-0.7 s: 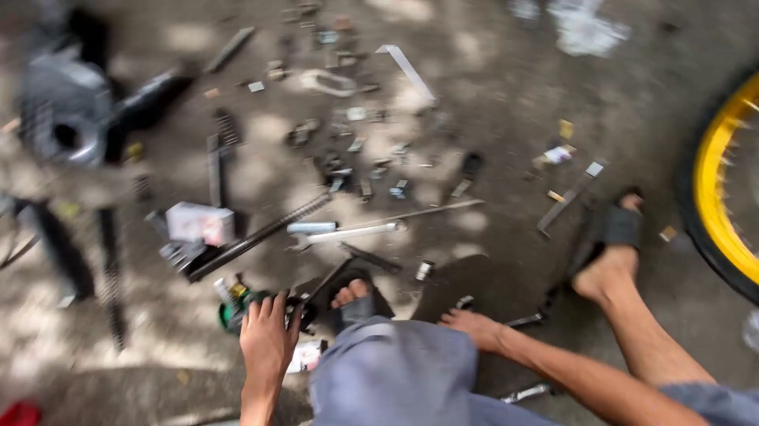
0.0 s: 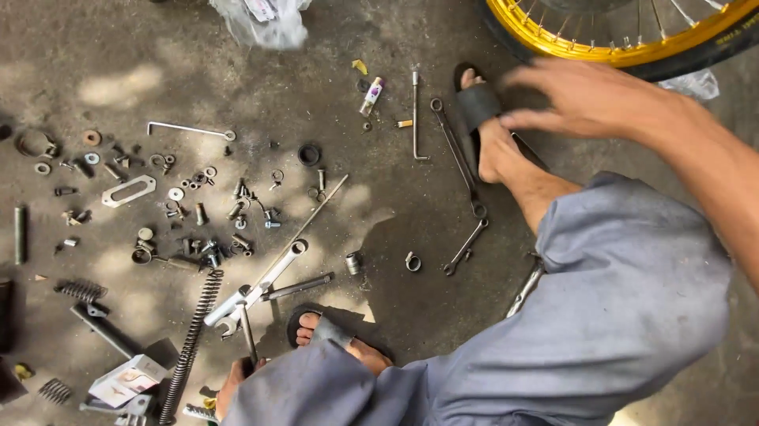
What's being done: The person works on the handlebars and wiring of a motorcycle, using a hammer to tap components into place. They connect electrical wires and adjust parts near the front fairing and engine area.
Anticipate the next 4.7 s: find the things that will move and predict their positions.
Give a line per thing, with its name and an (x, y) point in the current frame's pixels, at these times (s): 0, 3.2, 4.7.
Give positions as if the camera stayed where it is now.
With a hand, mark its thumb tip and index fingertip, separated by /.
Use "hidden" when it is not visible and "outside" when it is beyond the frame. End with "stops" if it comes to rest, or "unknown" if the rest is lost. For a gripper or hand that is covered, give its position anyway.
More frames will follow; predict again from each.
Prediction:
right hand: (505, 123)/(504, 82) outside unknown

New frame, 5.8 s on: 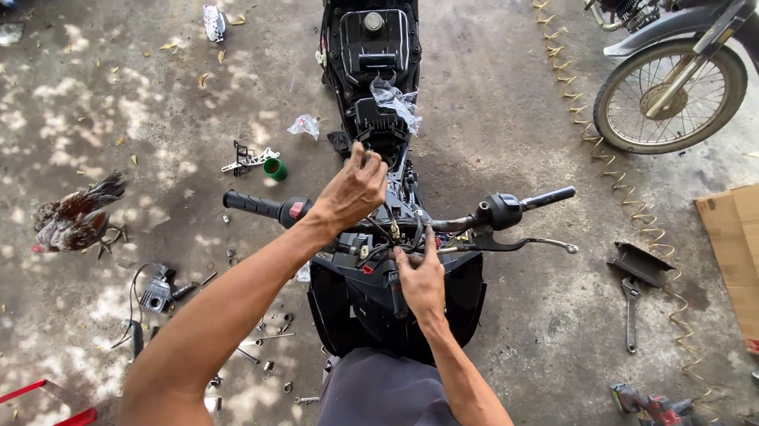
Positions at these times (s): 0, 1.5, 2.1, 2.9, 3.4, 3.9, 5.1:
left hand: (367, 180)/(366, 178) (423, 205)/(411, 173) (455, 223)/(466, 200) (437, 233)/(438, 228) (431, 230)/(434, 224) (440, 231)/(442, 224) (449, 241)/(449, 230)
right hand: (395, 249)/(421, 232) (421, 260)/(430, 240) (427, 264)/(425, 253) (485, 242)/(477, 248) (489, 239)/(483, 246) (482, 240)/(480, 248) (473, 253)/(474, 246)

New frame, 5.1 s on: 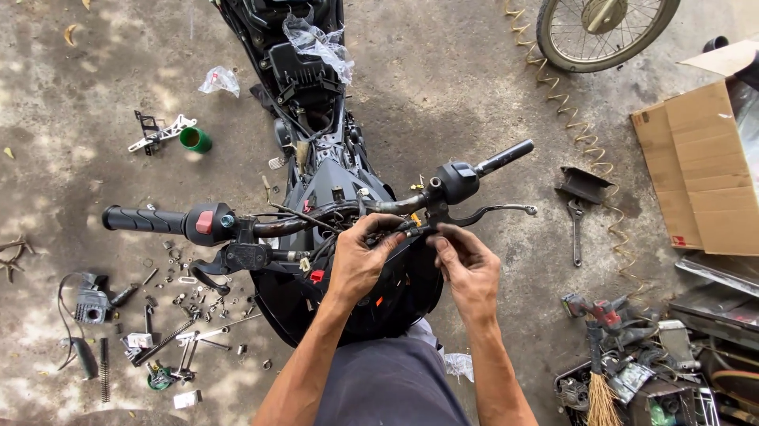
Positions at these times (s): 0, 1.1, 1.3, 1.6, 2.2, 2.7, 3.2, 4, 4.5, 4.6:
black clutch cable with metal end: (415, 233) (405, 247) (407, 249) (408, 251) (413, 235) (412, 231) (403, 223) (408, 222) stops
left hand: (406, 232)/(404, 219) (396, 253)/(400, 242) (397, 255)/(398, 245) (395, 254)/(398, 247) (382, 232)/(389, 223) (383, 231)/(392, 227) (387, 232)/(394, 225) (390, 221)/(395, 216) (400, 223)/(399, 216) (404, 223)/(400, 216)
right hand: (435, 239)/(435, 230) (427, 242)/(418, 236) (427, 244)/(418, 239) (421, 255)/(420, 243) (432, 235)/(428, 240) (430, 228)/(422, 235) (493, 222)/(501, 213) (494, 216)/(473, 148) (493, 189)/(473, 154) (493, 188)/(473, 154)

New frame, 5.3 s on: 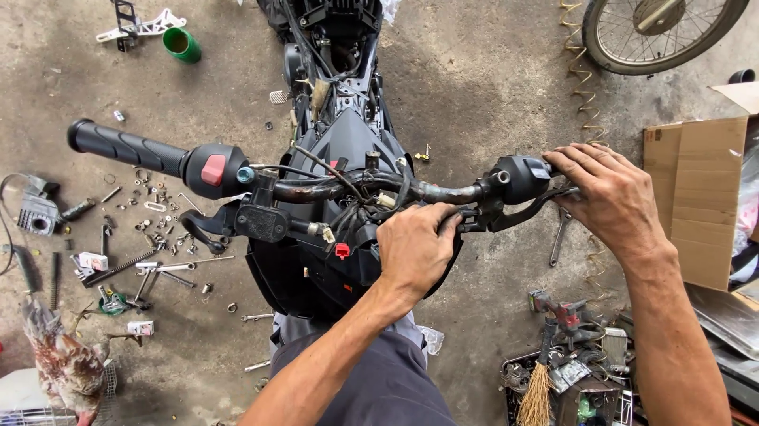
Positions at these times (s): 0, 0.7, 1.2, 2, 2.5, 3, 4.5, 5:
motorcycle handlebar with grip and switches: (371, 183) (371, 182) (374, 181) (381, 187) (381, 187) (391, 190) (393, 193) (384, 187)
black clutch lever with silver tip: (537, 205) (539, 203) (536, 201) (531, 211) (532, 219) (542, 206) (550, 213) (543, 191)
left hand: (459, 218)/(457, 213) (459, 218)/(449, 223) (459, 218)/(452, 225) (454, 227)/(453, 217) (457, 228)/(457, 216) (394, 284)/(394, 250) (369, 299)/(367, 270) (362, 303)/(359, 275)
right hand: (551, 198)/(548, 154) (550, 198)/(547, 154) (554, 185)/(545, 153) (537, 220)/(560, 191) (544, 231)/(568, 205) (559, 206)/(580, 154) (555, 236)/(569, 153) (568, 179)/(565, 161)

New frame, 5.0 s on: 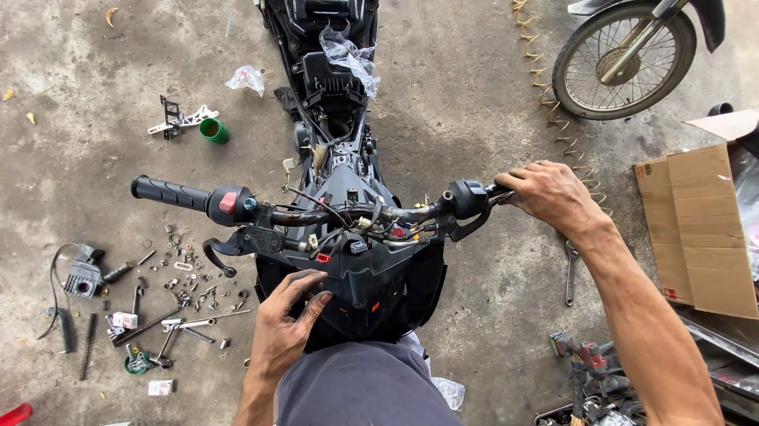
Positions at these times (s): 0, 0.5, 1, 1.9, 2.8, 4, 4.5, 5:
motorcycle handlebar with grip and switches: (352, 213) (352, 212) (353, 216) (352, 213) (349, 203) (378, 193) (367, 190) (363, 179)
black clutch lever with silver tip: (487, 208) (489, 217) (490, 219) (491, 224) (484, 209) (498, 196) (489, 210) (487, 201)
left hand: (328, 298)/(326, 275) (331, 303)/(331, 282) (354, 363)/(351, 350) (500, 250)/(485, 233) (491, 180)/(491, 161) (486, 184)/(498, 169) (489, 239)/(477, 204) (478, 304)/(479, 290)
right hand: (508, 197)/(501, 182) (498, 224)/(491, 178) (498, 195)/(504, 189) (521, 222)/(504, 168) (511, 125)/(472, 131) (558, 168)/(514, 148) (536, 151)/(501, 160) (504, 183)/(513, 187)

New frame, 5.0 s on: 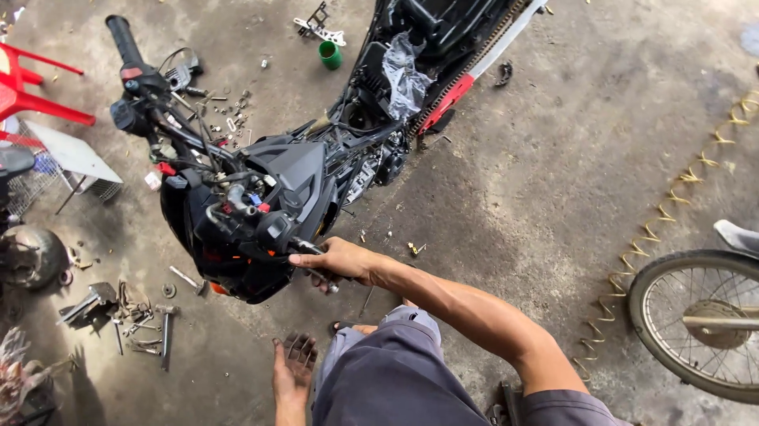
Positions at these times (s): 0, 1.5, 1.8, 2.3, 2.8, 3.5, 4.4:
motorcycle handlebar with grip and switches: (216, 154) (185, 179) (187, 183) (185, 182) (189, 179) (192, 183) (241, 151)
black clutch lever with silver tip: (306, 267) (301, 263) (303, 261) (306, 255) (306, 256) (287, 276) (296, 274)
left hand: (274, 341)/(295, 334) (281, 371)/(294, 363) (282, 370)/(296, 363) (283, 370)/(297, 365) (284, 370)/(298, 363) (283, 363)/(301, 357) (308, 279)/(303, 264)
right hand: (289, 260)/(310, 274) (293, 238)/(298, 259) (291, 241)/(289, 273) (290, 249)/(295, 266) (291, 247)/(296, 263) (292, 254)/(279, 274) (313, 252)/(305, 259)

